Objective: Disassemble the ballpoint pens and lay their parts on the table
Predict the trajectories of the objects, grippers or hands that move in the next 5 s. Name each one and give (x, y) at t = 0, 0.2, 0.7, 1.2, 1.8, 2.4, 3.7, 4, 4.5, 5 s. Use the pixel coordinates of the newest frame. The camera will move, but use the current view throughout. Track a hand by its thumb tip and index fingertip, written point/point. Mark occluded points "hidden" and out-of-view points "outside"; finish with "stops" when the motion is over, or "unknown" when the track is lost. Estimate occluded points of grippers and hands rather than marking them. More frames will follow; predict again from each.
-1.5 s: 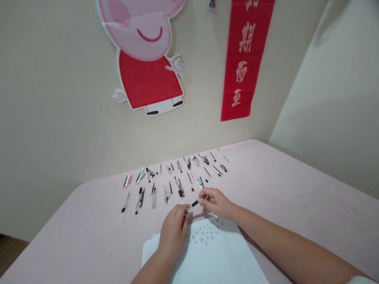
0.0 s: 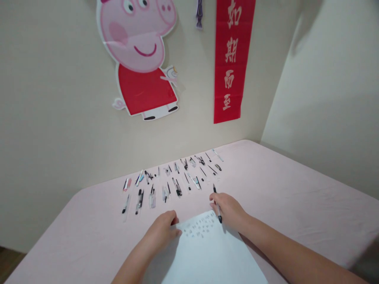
clear pen with black grip: (217, 204) (219, 200) (218, 193) (222, 196) (219, 202) (219, 202) (216, 196) stops
white paper sheet with scribbles: (204, 251) (203, 243) (201, 239) (197, 241) (194, 243) stops
left hand: (177, 232)/(175, 227) (174, 223)/(173, 222) (173, 220)/(177, 213) (212, 253)/(216, 230) (214, 252)/(216, 228) (213, 250)/(216, 229) (216, 240)/(217, 223) stops
right hand: (213, 203)/(210, 202) (215, 203)/(211, 198) (207, 188)/(204, 191) (206, 204)/(208, 204) (208, 208)/(208, 212) stops

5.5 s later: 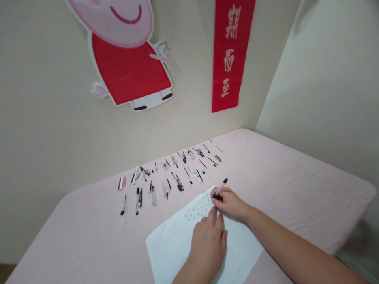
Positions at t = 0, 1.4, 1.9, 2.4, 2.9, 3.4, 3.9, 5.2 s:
clear pen with black grip: (220, 189) (226, 187) (224, 189) (223, 190) (223, 189) (229, 183) (233, 180) (213, 179)
left hand: (222, 232)/(223, 215) (223, 232)/(222, 213) (223, 232)/(222, 212) (223, 231)/(222, 212) (223, 231)/(222, 212) (221, 230)/(222, 214) (214, 222)/(222, 225) (197, 202)/(197, 199)
right hand: (214, 200)/(213, 202) (216, 197)/(213, 198) (217, 200)/(215, 200) (216, 200)/(214, 201) (217, 201)/(215, 202) (216, 191)/(215, 192) (227, 171)/(223, 169) (208, 172)/(206, 166)

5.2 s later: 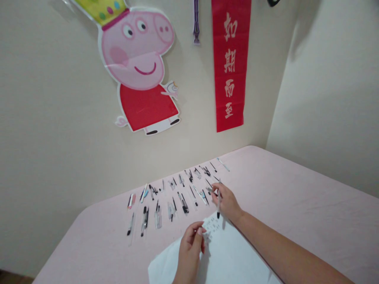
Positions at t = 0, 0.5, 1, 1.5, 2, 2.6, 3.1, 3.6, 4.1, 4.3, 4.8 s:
clear pen with black grip: (219, 202) (211, 241) (218, 219) (212, 219) (208, 221) (207, 217) (212, 205) (225, 172) (221, 170) stops
clear pen cap with black clip: hidden (192, 225) (192, 226) (199, 231) (199, 233) (201, 231) (207, 214) (220, 168) (217, 166) stops
left hand: (201, 228)/(202, 224) (192, 223)/(196, 218) (195, 228)/(197, 225) (202, 233)/(205, 228) (202, 234)/(207, 227) (204, 231)/(208, 231) (206, 231)/(199, 220) (206, 233)/(204, 226) (206, 234)/(206, 229) stops
right hand: (214, 193)/(211, 187) (199, 229)/(191, 220) (209, 215)/(194, 216) (203, 217)/(190, 214) (198, 226)/(184, 225) (199, 221)/(189, 214) (216, 183)/(216, 193) (227, 175)/(223, 173) (227, 176)/(224, 170) (227, 176)/(225, 172) (225, 176)/(223, 176)

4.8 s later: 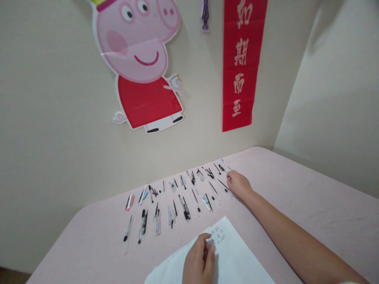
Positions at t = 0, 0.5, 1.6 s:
clear empty pen barrel: hidden (227, 188) (206, 222)
left hand: (210, 246)/(210, 240) (211, 247)/(211, 241) (202, 235)/(203, 229)
right hand: (230, 179)/(227, 179) (229, 190)/(228, 191) (214, 218)/(213, 219)

